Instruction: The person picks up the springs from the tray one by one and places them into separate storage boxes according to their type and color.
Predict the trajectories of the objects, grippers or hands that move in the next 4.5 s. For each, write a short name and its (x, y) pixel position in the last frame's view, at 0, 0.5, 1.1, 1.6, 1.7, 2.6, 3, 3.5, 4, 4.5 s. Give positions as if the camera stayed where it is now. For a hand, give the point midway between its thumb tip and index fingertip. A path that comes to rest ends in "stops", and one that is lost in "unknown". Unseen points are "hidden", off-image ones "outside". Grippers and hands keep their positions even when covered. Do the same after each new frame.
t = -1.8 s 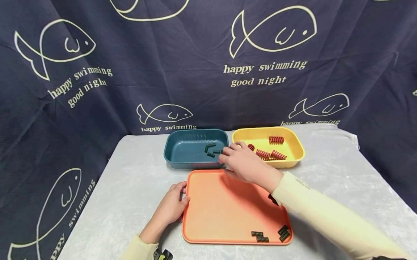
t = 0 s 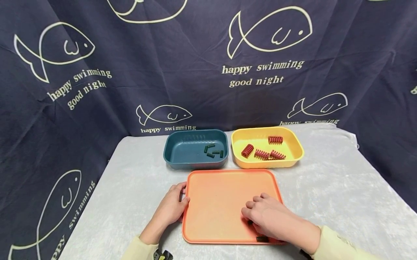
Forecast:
dark green spring: (250, 222) (238, 189) (219, 153) hidden hidden hidden hidden (215, 157) stops
right hand: (255, 221) (245, 192) (225, 154) (218, 153) (218, 153) (216, 154) (221, 167) (234, 186) (247, 211) (257, 230)

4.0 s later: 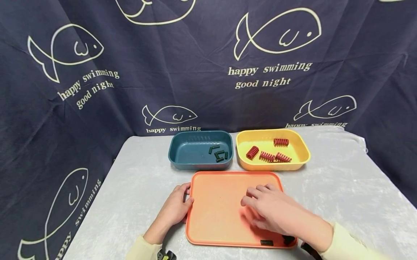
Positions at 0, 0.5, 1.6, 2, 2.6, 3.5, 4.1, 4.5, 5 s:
dark green spring: (267, 243) hidden (260, 221) (254, 203) (238, 169) hidden hidden hidden (213, 162)
right hand: (251, 213) (261, 233) (264, 222) (259, 205) (242, 171) (215, 157) (215, 158) (218, 166) (241, 194)

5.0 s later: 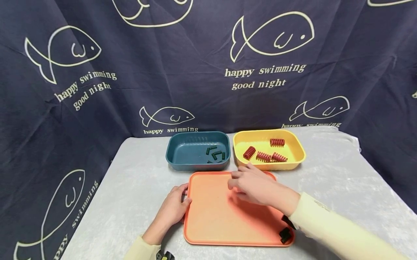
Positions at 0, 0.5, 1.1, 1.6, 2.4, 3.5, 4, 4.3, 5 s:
dark green spring: (284, 233) (284, 233) (284, 232) (277, 222) (251, 178) hidden hidden hidden (212, 160)
right hand: (239, 194) (269, 215) (288, 231) (282, 225) (255, 182) (214, 157) (213, 157) (214, 156) (224, 163)

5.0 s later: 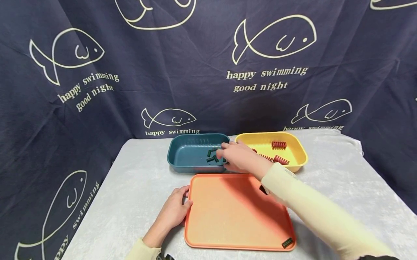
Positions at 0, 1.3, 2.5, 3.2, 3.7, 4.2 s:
dark green spring: (287, 243) hidden (258, 191) (223, 155) (218, 155) hidden
right hand: (226, 165) (284, 238) (260, 196) (226, 157) (221, 155) (221, 157)

